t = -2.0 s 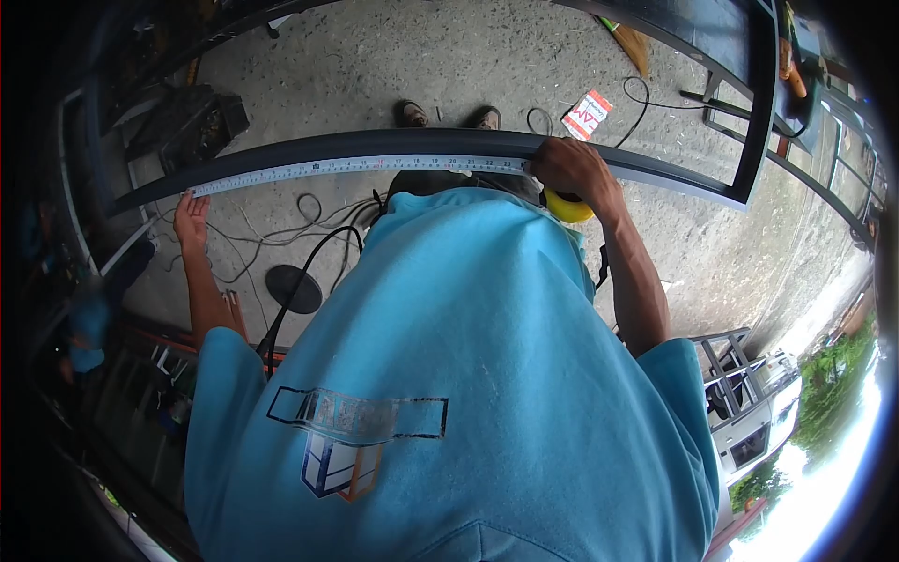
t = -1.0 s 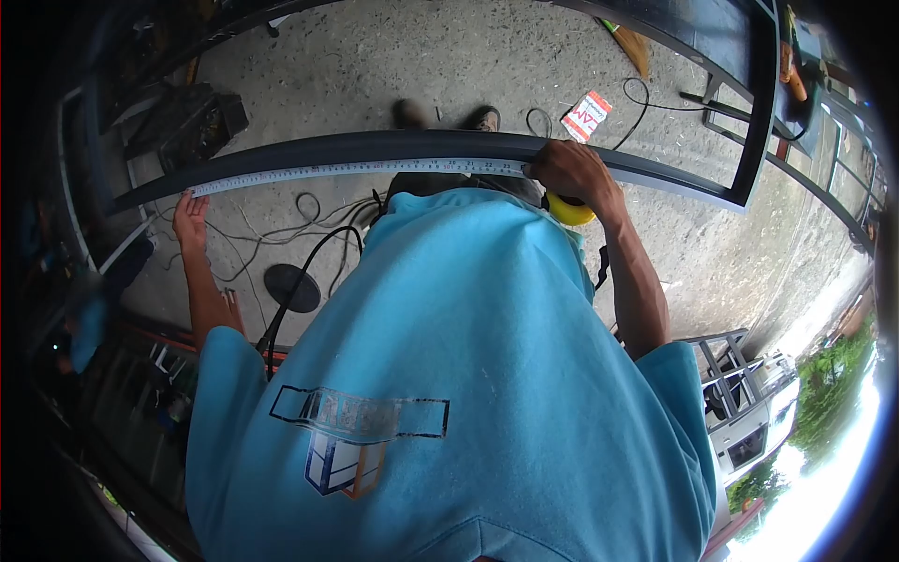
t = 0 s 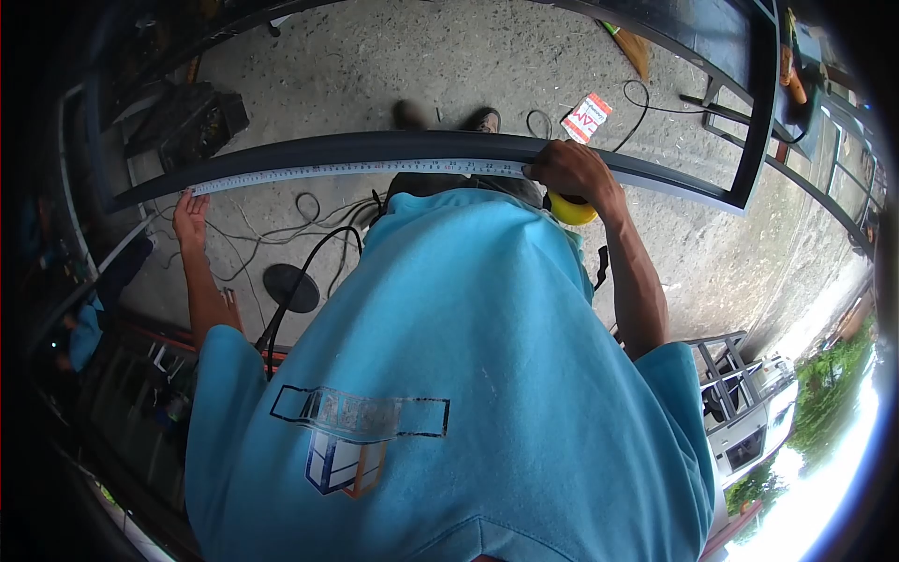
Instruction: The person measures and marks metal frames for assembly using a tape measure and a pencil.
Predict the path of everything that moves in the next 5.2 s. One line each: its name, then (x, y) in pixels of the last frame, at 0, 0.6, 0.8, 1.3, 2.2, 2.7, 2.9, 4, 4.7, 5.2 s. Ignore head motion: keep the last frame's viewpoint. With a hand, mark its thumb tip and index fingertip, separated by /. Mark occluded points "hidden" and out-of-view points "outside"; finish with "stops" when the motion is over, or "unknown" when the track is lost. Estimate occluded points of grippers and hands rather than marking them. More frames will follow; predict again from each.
yellow tape measure: (570, 208) (570, 207) (564, 209) (548, 202) (574, 211) (573, 212) (572, 211) (567, 208) (569, 207) (618, 234)
left hand: (187, 192)/(191, 188) (189, 194)/(192, 188) (189, 196)/(191, 190) (189, 196)/(190, 189) (188, 193)/(192, 189) (187, 193)/(191, 188) (188, 192)/(191, 188) (187, 191)/(191, 186) (186, 191)/(189, 186) (248, 83)/(237, 58)
right hand: (535, 170)/(547, 174) (530, 170)/(547, 176) (530, 169)/(546, 174) (530, 169)/(546, 177) (533, 170)/(543, 177) (536, 170)/(544, 175) (534, 172)/(544, 175) (534, 170)/(543, 172) (537, 171)/(541, 173) (573, 208)/(562, 200)

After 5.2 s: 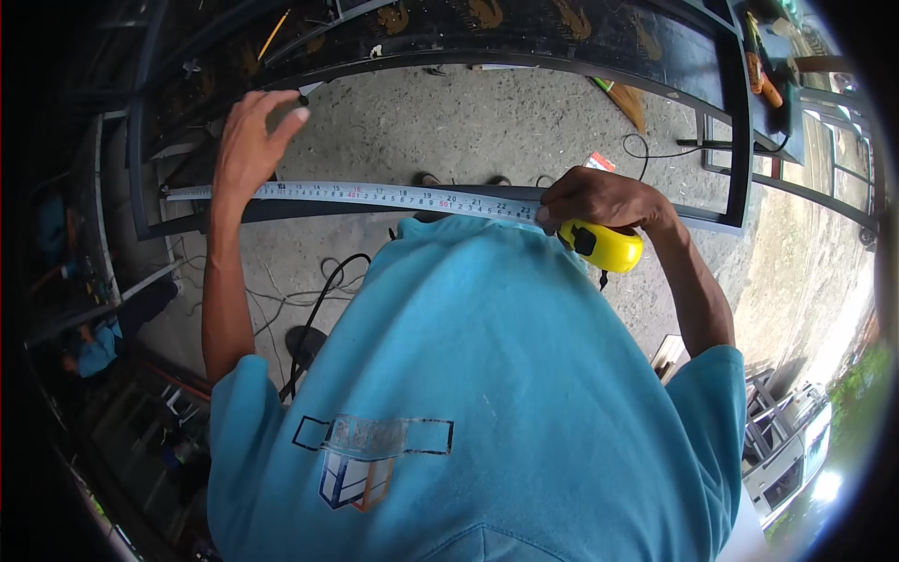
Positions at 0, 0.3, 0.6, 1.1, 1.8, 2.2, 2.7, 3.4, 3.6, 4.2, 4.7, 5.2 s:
yellow tape measure: (601, 246) (616, 246) (605, 236) (590, 226) (582, 217) (572, 214) (556, 214) (539, 219) (536, 219) (534, 218) (528, 218) (527, 215)
left hand: (294, 126)/(285, 106) (502, 201)/(494, 200) (489, 192)/(476, 202) (460, 192)/(450, 206) (447, 183)/(442, 194) (438, 180)/(436, 189) (424, 184)/(425, 192) (418, 189)/(414, 199) (419, 190)/(414, 202) (420, 192)/(414, 204) (417, 190)/(410, 203) (412, 170)/(418, 180)
right hand: (557, 226)/(549, 224) (561, 230)/(556, 223) (563, 254)/(534, 213) (548, 254)/(503, 206) (536, 253)/(496, 202) (532, 252)/(488, 196) (515, 253)/(471, 196) (501, 251)/(460, 207) (501, 253)/(459, 207) (499, 252)/(454, 201) (493, 251)/(443, 200) (496, 253)/(444, 195)

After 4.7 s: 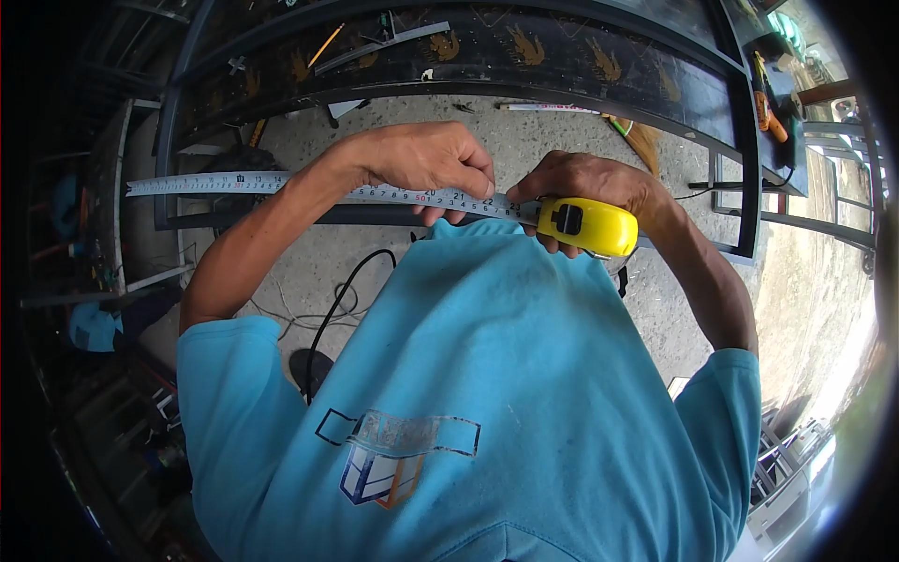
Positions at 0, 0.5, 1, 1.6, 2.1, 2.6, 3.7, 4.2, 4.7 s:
yellow tape measure: (586, 225) (583, 224) (580, 224) (582, 218) (582, 215) (582, 216) (577, 215) (647, 202) (574, 228)
left hand: (489, 190)/(477, 205) (483, 174)/(482, 187) (484, 184)/(486, 193) (491, 183)/(481, 200) (489, 178)/(479, 197) (485, 186)/(479, 197) (475, 184)/(468, 192) (417, 149)/(403, 157) (506, 163)/(506, 145)
right hand: (551, 255)/(509, 204) (552, 259)/(507, 203) (551, 258)/(508, 207) (551, 232)/(516, 205) (548, 230)/(513, 196) (548, 227)/(516, 197) (545, 222)/(514, 196) (593, 177)/(592, 201) (543, 199)/(535, 195)

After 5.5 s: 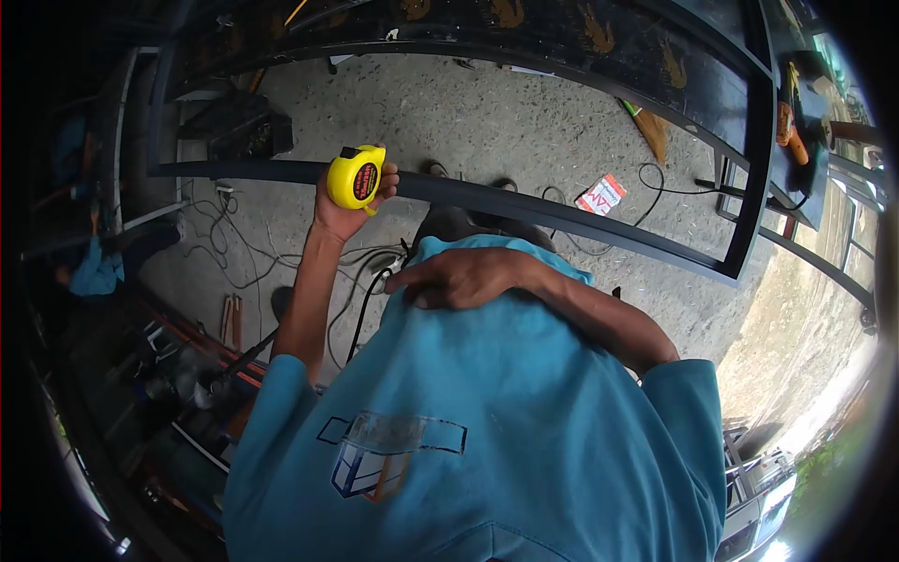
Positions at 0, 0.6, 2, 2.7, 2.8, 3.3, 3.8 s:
yellow tape measure: (355, 177) (400, 235) (257, 228) (316, 160) (350, 171) (407, 202) (422, 212)
yellow pencil: (296, 10) (296, 10) (293, 14) (380, 60) (414, 123) (491, 171) (517, 178)
left hand: (338, 156)/(383, 149) (396, 196)/(409, 217) (251, 195)/(263, 199) (351, 134)/(362, 130) (384, 148)/(398, 141) (433, 182)/(450, 177) (447, 190)/(462, 187)
right hand: (422, 294)/(405, 289) (395, 318)/(374, 315) (309, 5)/outside (407, 76)/(403, 65) (427, 128)/(429, 114) (487, 187)/(489, 184) (506, 197)/(505, 191)

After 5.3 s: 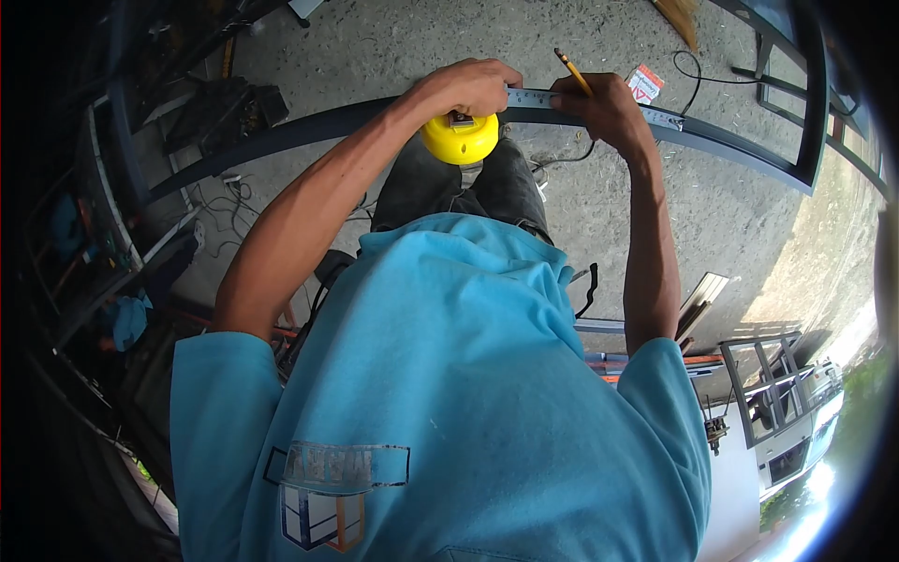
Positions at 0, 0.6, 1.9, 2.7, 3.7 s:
yellow pencil: (575, 73) (642, 62) (614, 119) (589, 133) (636, 121)
right hand: (559, 100)/(557, 93) (610, 61)/(589, 70) (584, 110)/(575, 104) (557, 123)/(553, 114) (624, 112)/(612, 109)

